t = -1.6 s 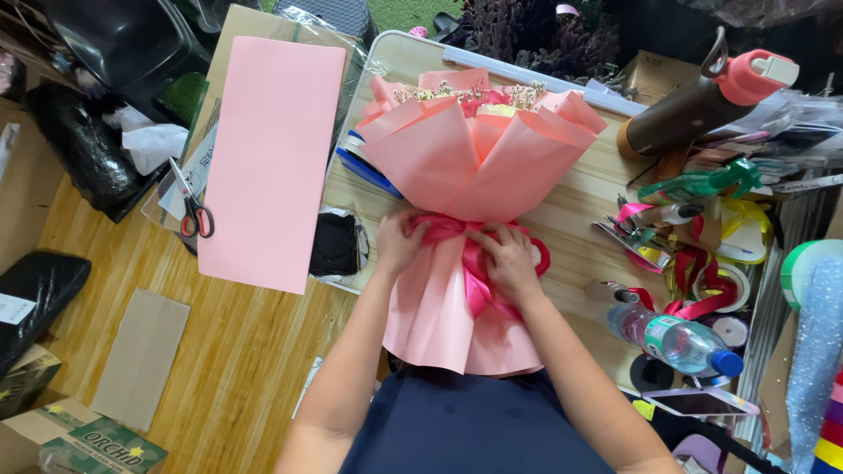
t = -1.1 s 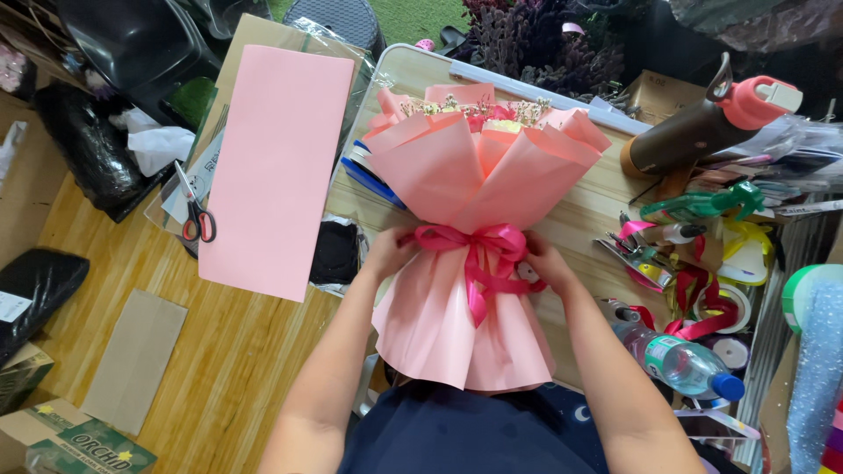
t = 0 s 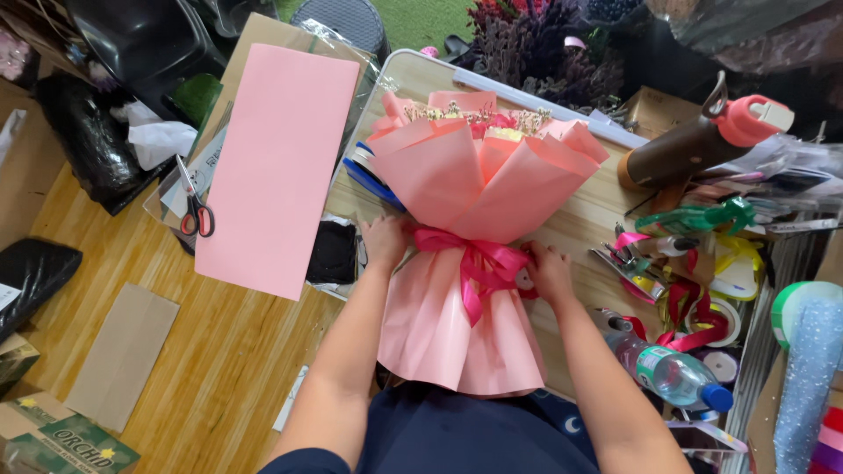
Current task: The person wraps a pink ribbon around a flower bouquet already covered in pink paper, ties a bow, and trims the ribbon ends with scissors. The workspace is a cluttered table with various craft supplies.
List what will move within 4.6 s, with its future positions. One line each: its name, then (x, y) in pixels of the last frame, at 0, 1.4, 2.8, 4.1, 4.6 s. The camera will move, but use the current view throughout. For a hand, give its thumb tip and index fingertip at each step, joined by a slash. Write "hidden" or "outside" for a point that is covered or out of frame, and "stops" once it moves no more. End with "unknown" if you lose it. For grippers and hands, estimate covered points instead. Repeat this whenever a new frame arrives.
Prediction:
black-handled scissors: (192, 203) (192, 203) (192, 203) (184, 204) (245, 224)
hot pink satin ribbon: (470, 246) (466, 249) (472, 268) hidden hidden
left hand: (407, 232)/(409, 227) (419, 231)/(416, 228) (513, 380)/(504, 380) (218, 223)/(187, 218) (233, 253)/(233, 245)
right hand: (527, 264)/(524, 251) (519, 257)/(520, 254) (512, 328)/(500, 335) unknown

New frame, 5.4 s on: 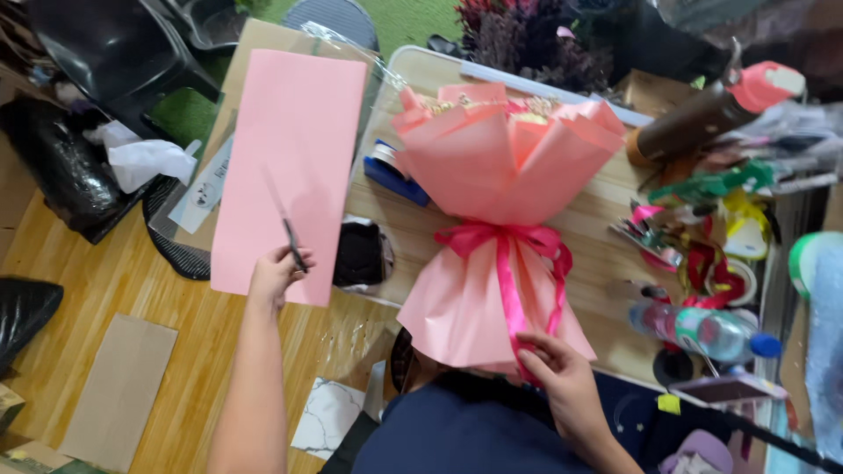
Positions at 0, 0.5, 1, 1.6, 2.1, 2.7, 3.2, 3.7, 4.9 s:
black-handled scissors: (291, 237) (450, 367) (498, 365) (519, 348) (528, 251) (548, 236) (541, 247) (538, 224) (563, 229)
hot pink satin ribbon: (504, 238) (529, 251) (533, 257) (520, 249) (545, 255) (556, 254) stops
short pink ribbon piece: hidden hidden hidden hidden (562, 316) (684, 259) (704, 304) stops
left hand: (302, 257)/(306, 252) (418, 396)/(411, 380) (458, 385)/(451, 367) (471, 360)/(470, 348) (535, 295)/(528, 279) (546, 269)/(538, 255) (555, 276)/(541, 263) (560, 262)/(542, 250) (569, 264)/(554, 249)
right hand: (522, 355)/(519, 336) (546, 365)/(543, 324) (544, 380)/(535, 324) (534, 357)/(529, 310) (552, 334)/(545, 292) (608, 259)/(608, 228) (568, 278)/(578, 244) (559, 275)/(570, 245) (564, 266)/(567, 263)

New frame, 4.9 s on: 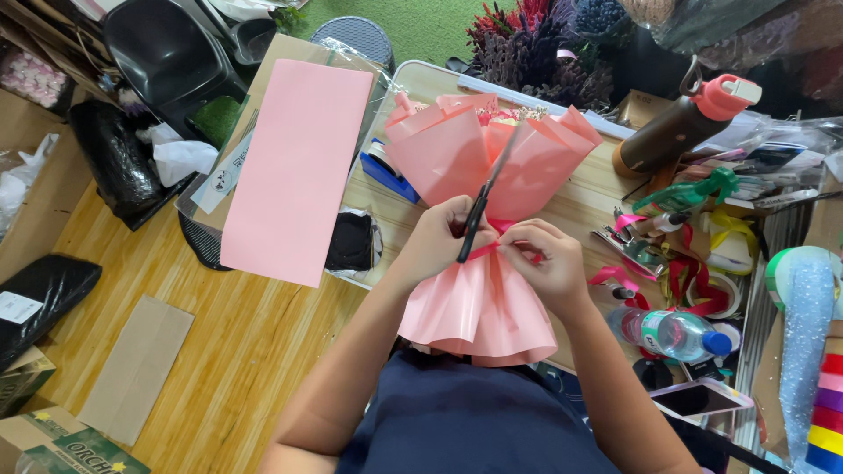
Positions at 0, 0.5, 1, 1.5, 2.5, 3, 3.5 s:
black-handled scissors: (482, 200) (503, 216) (509, 213) (458, 239) (473, 247) (475, 250) (483, 257)
hot pink satin ribbon: (493, 237) (509, 233) (515, 240) (496, 238) (478, 234) stops
left hand: (500, 240)/(489, 227) (513, 242)/(500, 233) (509, 245)/(498, 237) (423, 270)/(425, 222) (433, 272)/(435, 238) (438, 275)/(439, 235) (440, 277)/(444, 254)
right hand: (502, 246)/(504, 242) (521, 246)/(522, 242) (526, 247)/(522, 230) (528, 246)/(527, 238) (522, 248)/(528, 244) (514, 248)/(520, 247) (514, 258)/(522, 258)

